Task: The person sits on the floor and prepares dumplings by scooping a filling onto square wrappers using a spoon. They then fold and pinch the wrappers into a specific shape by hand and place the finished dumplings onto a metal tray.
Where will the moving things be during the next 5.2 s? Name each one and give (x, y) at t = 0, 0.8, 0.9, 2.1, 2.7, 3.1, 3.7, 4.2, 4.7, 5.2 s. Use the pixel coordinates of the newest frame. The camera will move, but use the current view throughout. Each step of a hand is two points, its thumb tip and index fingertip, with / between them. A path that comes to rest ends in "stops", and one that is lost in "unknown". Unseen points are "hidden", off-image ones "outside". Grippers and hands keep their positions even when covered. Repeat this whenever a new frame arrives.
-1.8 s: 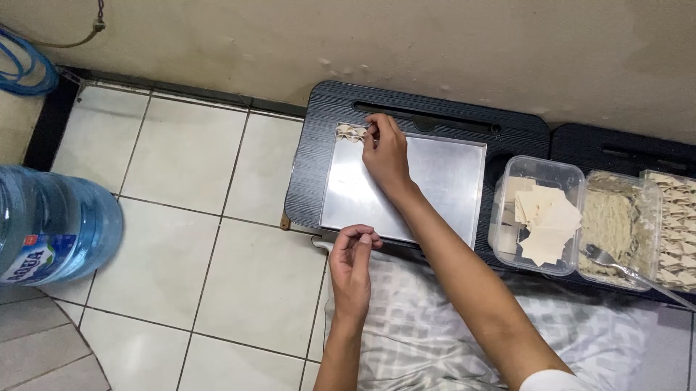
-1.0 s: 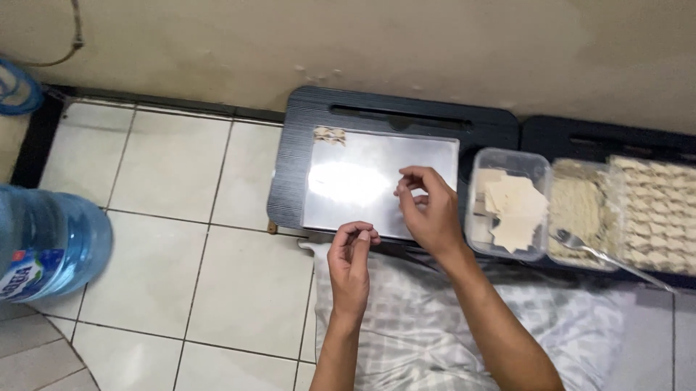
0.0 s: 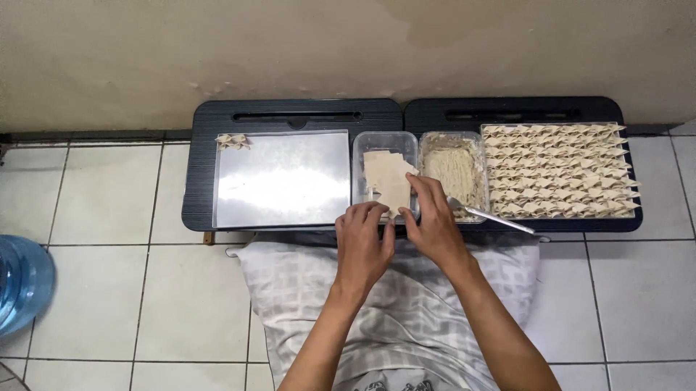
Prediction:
metal fork: (487, 216) (487, 216) (487, 216) (487, 216) (467, 213) (457, 204) (465, 193) (474, 213) (460, 208) (471, 203)
square dumpling wrapper: (394, 189) (393, 191) (394, 190) (398, 214) (411, 209) stops
left hand: (392, 221)/(390, 210) (399, 226)/(396, 213) (399, 228)/(396, 214) (402, 215)/(410, 233) (414, 212)/(418, 227) (419, 211)/(424, 225) (414, 214)/(420, 222) (412, 214)/(418, 218) stops
right hand: (401, 208)/(405, 176) (407, 198)/(404, 177) (408, 196)/(407, 177) (442, 220)/(448, 206) (475, 217)/(479, 222) (485, 214)/(475, 214) (483, 202)/(473, 200) (494, 222)/(484, 223) (485, 222)/(462, 218) (498, 219)/(478, 213)

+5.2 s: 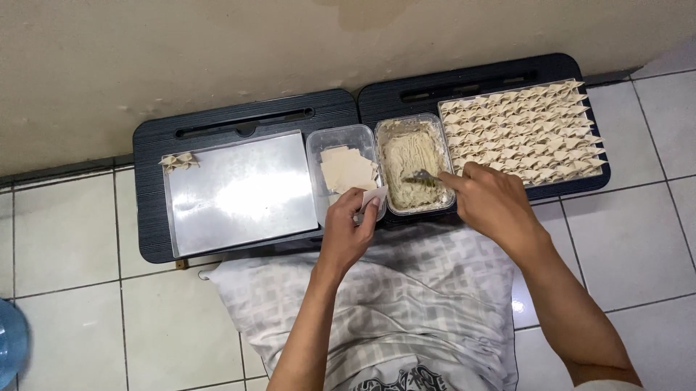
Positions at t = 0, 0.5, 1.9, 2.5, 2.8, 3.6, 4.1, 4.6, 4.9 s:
metal fork: (434, 179) (446, 171) (447, 189) (441, 199) (438, 204) (438, 202) (441, 202) (441, 210) (443, 212)
left hand: (374, 200)/(383, 200) (373, 201)/(383, 203) (370, 198)/(378, 225) (368, 198)/(376, 229) (373, 204)/(376, 230) (374, 210)/(382, 234) (377, 216)/(390, 225) (378, 216)/(389, 215) (372, 211)/(382, 223)
right hand: (464, 190)/(445, 187) (478, 188)/(456, 183) (473, 190)/(453, 181) (464, 202)/(449, 194) (466, 213)/(452, 198) (482, 211)/(455, 196) (486, 214)/(457, 199) (490, 218)/(458, 207) (496, 218)/(464, 206)

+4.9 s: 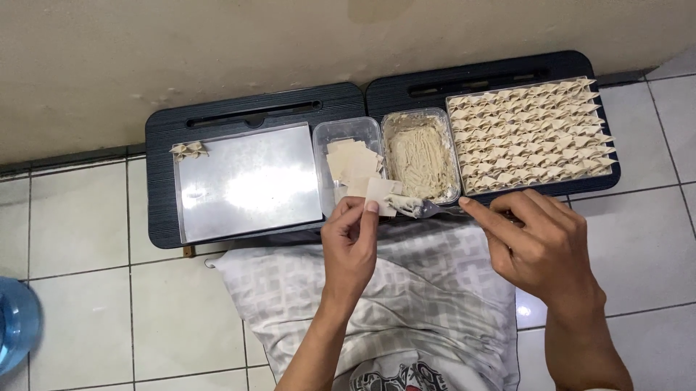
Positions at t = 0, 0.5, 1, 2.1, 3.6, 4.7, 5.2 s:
metal fork: (446, 210) (445, 211) (446, 207) (466, 182) (455, 184) (449, 204) (447, 214)
left hand: (374, 207)/(384, 219) (378, 204)/(394, 217) (379, 206)/(396, 213) (360, 201)/(375, 216) (374, 201)/(388, 215) (380, 212)/(391, 205) (374, 204)/(390, 210)
right hand: (500, 218)/(467, 205) (505, 223)/(472, 212) (506, 226)/(469, 210) (514, 197)/(499, 188) (487, 192)/(471, 179) (504, 217)/(472, 197) (505, 228)/(468, 215)

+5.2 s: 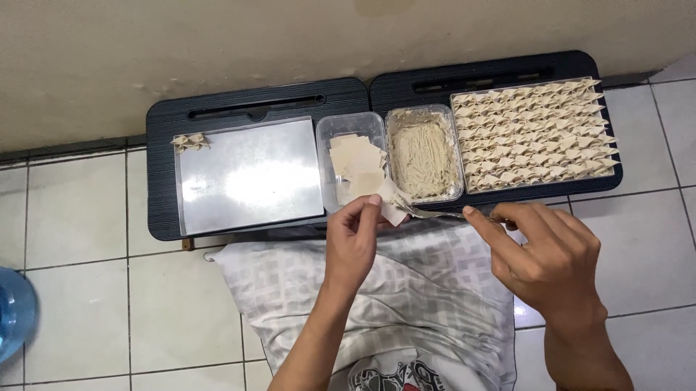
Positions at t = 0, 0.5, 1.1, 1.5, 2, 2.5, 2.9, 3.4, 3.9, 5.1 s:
metal fork: (450, 214) (456, 207) (462, 204) (460, 207) (459, 203) (464, 210) (465, 218) (463, 220) (470, 209) (470, 205)
square dumpling wrapper: (393, 202) (398, 199) (399, 200) (400, 202) (398, 203) (395, 199) (397, 204) (402, 206) (402, 204) (409, 211)
left hand: (377, 203)/(393, 209) (382, 208)/(398, 208) (386, 212)/(400, 208) (387, 209)/(404, 201) (381, 206)/(404, 202) (390, 216)/(405, 210) (384, 209)/(389, 232) (385, 212)/(407, 220) stops
right hand: (509, 229)/(472, 215) (511, 222)/(479, 209) (515, 222)/(486, 205) (513, 228)/(482, 204) (512, 229)/(479, 201) (525, 223)/(493, 205) (525, 231)/(488, 210) (526, 223)/(483, 211) (527, 230)/(491, 207) (522, 234)/(487, 202)

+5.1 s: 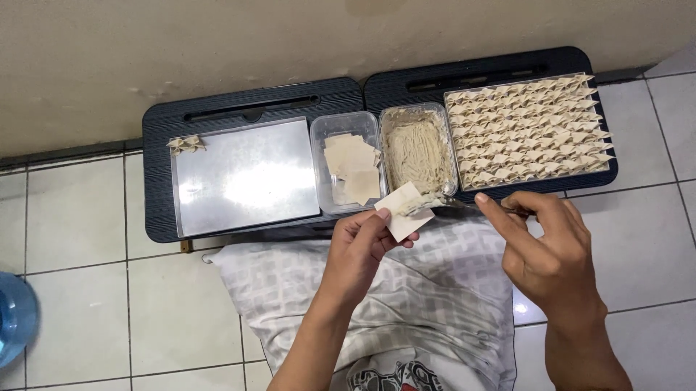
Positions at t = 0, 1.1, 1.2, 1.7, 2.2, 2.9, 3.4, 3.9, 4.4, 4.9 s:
metal fork: (464, 204) (466, 219) (466, 221) (473, 203) (475, 211) (476, 217) (475, 216) (494, 208) (452, 184) (443, 187)
square dumpling wrapper: (403, 211) (398, 202) (397, 201) (402, 202) (407, 211) (406, 209) (403, 210) (396, 204) (388, 205) (391, 206)
left hand: (383, 214)/(407, 218) (387, 211)/(407, 225) (389, 212)/(407, 225) (394, 219)/(410, 213) (394, 222)/(420, 220) (398, 223)/(414, 212) (384, 213)/(408, 224) (377, 209)/(402, 209) (369, 206)/(389, 209) (377, 204)/(384, 226)
right hand: (518, 232)/(482, 201) (531, 235)/(489, 213) (526, 237)/(484, 214) (532, 225)/(497, 204) (530, 234)/(495, 206) (533, 230)/(502, 211) (535, 229)/(497, 218) (541, 223)/(518, 193) (478, 192)/(463, 187) (471, 193)/(457, 188)

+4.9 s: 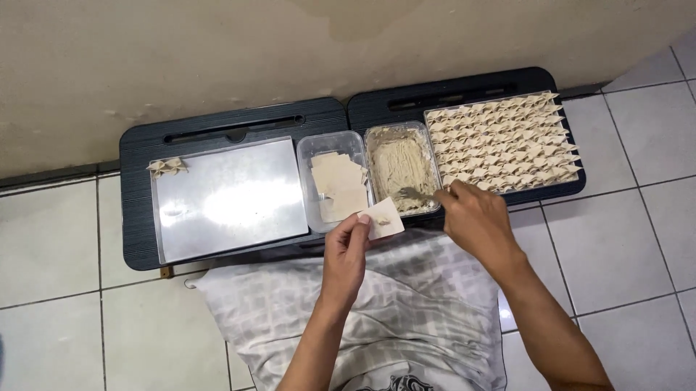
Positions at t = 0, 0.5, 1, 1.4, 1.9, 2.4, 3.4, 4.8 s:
metal fork: (428, 198) (432, 187) (442, 184) (426, 186) (448, 182) (435, 207) (427, 179) (425, 183)
square dumpling wrapper: (382, 219) (370, 213) (365, 214) (372, 217) (370, 216) (377, 214) (373, 217) (371, 218)
left hand: (368, 218)/(376, 239) (354, 214)/(365, 233) (349, 213)/(361, 235) (357, 216)/(362, 239) (355, 216)/(365, 237) (362, 212)/(367, 238) (357, 216)/(375, 230) (358, 215)/(372, 229)
right hand: (455, 202)/(442, 199) (457, 190)/(447, 187) (463, 188)/(462, 188) (450, 193)/(442, 193) (466, 188)/(461, 187) (463, 211)/(456, 205) (447, 184)/(442, 183) (450, 190)/(436, 191)

